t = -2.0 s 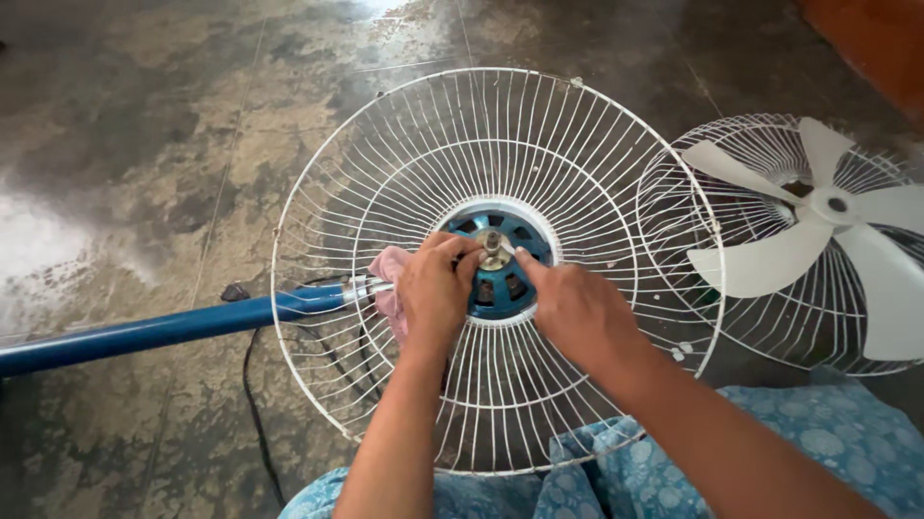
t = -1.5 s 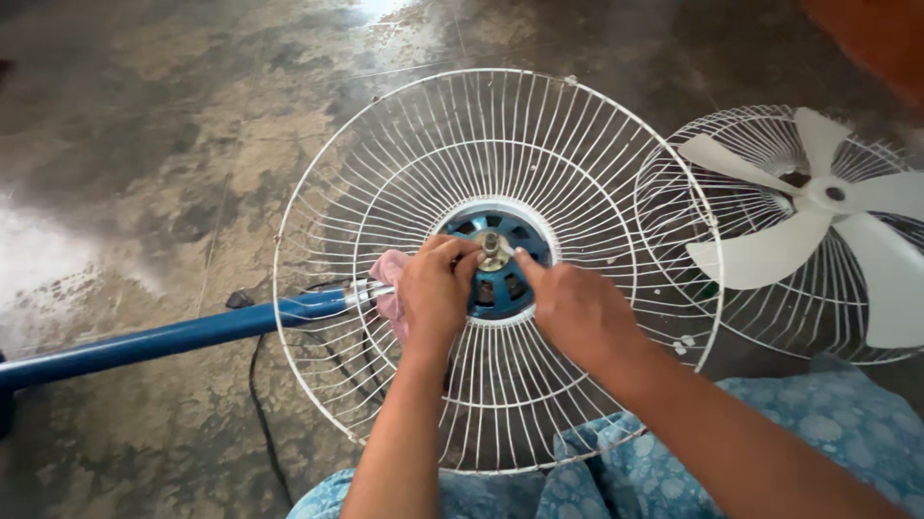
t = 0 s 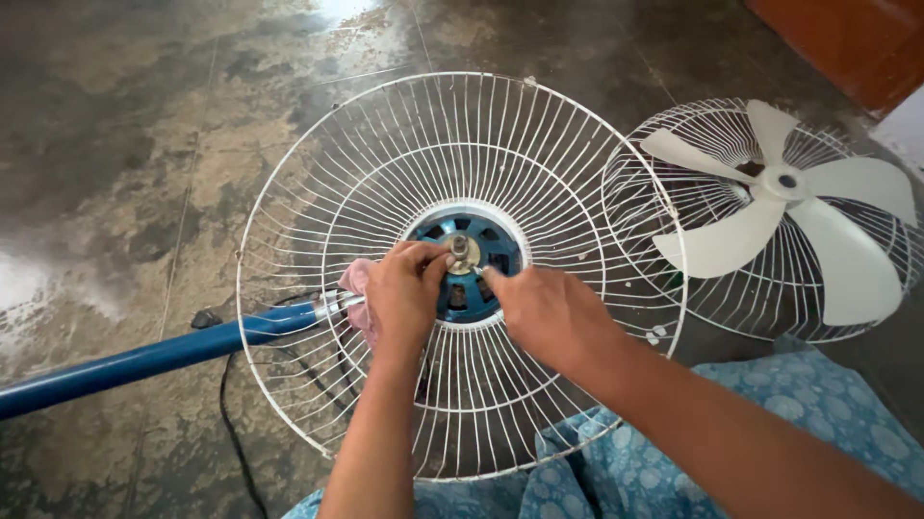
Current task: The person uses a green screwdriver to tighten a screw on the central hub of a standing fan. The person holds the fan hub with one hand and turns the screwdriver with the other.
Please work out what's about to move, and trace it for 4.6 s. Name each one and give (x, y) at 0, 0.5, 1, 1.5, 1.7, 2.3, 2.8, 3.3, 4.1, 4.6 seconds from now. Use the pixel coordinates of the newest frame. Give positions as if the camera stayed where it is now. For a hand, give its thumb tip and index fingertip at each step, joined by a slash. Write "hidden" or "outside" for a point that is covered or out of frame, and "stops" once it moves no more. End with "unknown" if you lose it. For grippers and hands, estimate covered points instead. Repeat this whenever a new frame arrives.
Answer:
left hand: (446, 258)/(442, 252) (448, 254)/(442, 251) (443, 249)/(423, 219) (434, 246)/(426, 228) stops
right hand: (512, 286)/(491, 265) (505, 296)/(487, 264) (512, 307)/(488, 270) (506, 307)/(487, 270) (509, 305)/(488, 268) (508, 303)/(489, 267) (507, 307)/(490, 266) (507, 306)/(487, 263) (511, 310)/(489, 264) (514, 320)/(488, 272)

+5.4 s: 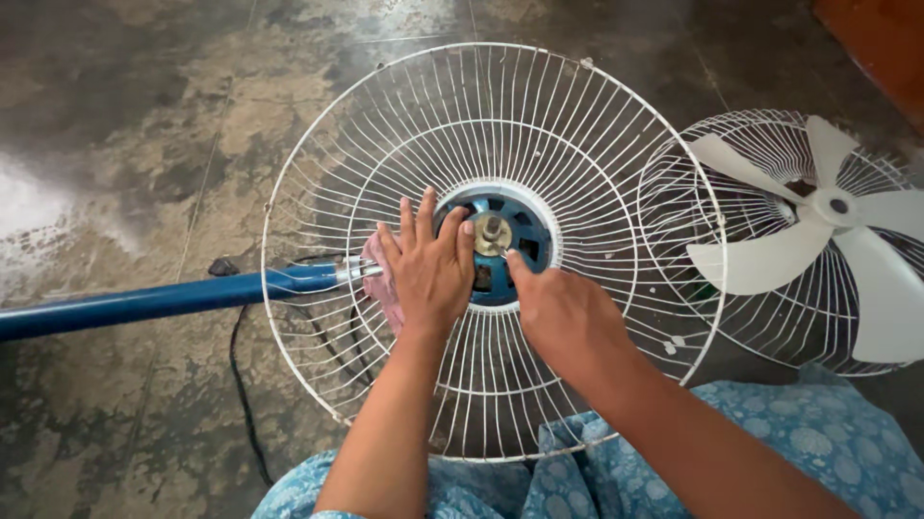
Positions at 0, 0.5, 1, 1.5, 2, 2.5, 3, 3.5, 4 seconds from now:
green-handled screwdriver: (504, 252) (499, 257) (500, 250) (502, 252) (500, 262) (492, 242) (487, 233) (536, 240) hidden
left hand: (467, 226)/(460, 209) (465, 227)/(458, 209) (468, 225)/(461, 208) (467, 224)/(460, 206) (467, 227)/(461, 210) (471, 223)/(467, 206) (471, 221)/(472, 215) (495, 207)/(500, 199) (432, 245)/(446, 209)
right hand: (538, 290)/(517, 252) (535, 296)/(513, 252) (526, 286)/(511, 247) (537, 299)/(516, 250) (533, 295)/(513, 252) (529, 285)/(503, 250) (522, 279)/(498, 228) (533, 199)/(515, 190) (473, 256)/(516, 183)

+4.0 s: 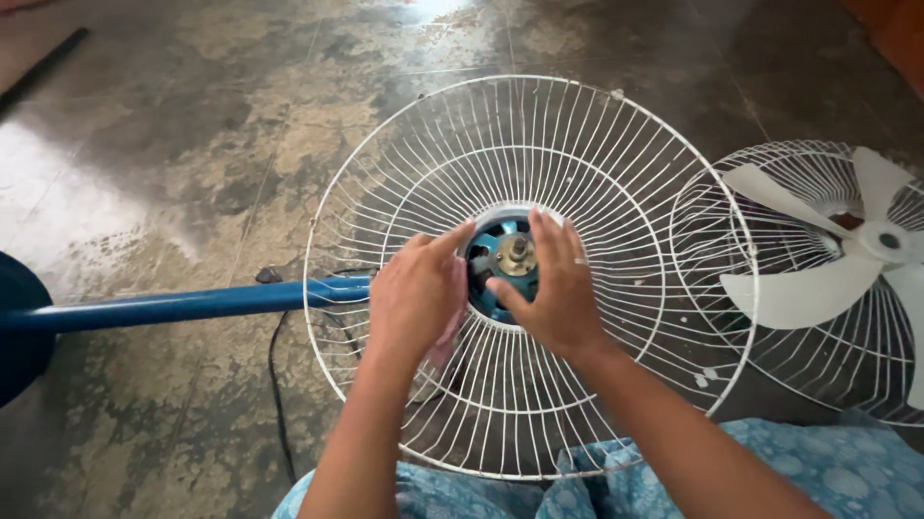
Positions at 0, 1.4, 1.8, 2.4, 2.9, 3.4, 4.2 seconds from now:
green-handled screwdriver: hidden (415, 315) (422, 326) (386, 316) (406, 321) (398, 334) (418, 335)
left hand: (453, 261)/(468, 227) (477, 264)/(471, 271) (485, 272)/(481, 276) (459, 270)/(482, 243) (478, 267)/(476, 266) (467, 268)/(470, 242) (477, 264)/(470, 252)
right hand: (492, 274)/(537, 204) (494, 253)/(517, 206) (485, 246)/(516, 205) (477, 257)/(515, 209) (477, 247)/(513, 208) stops

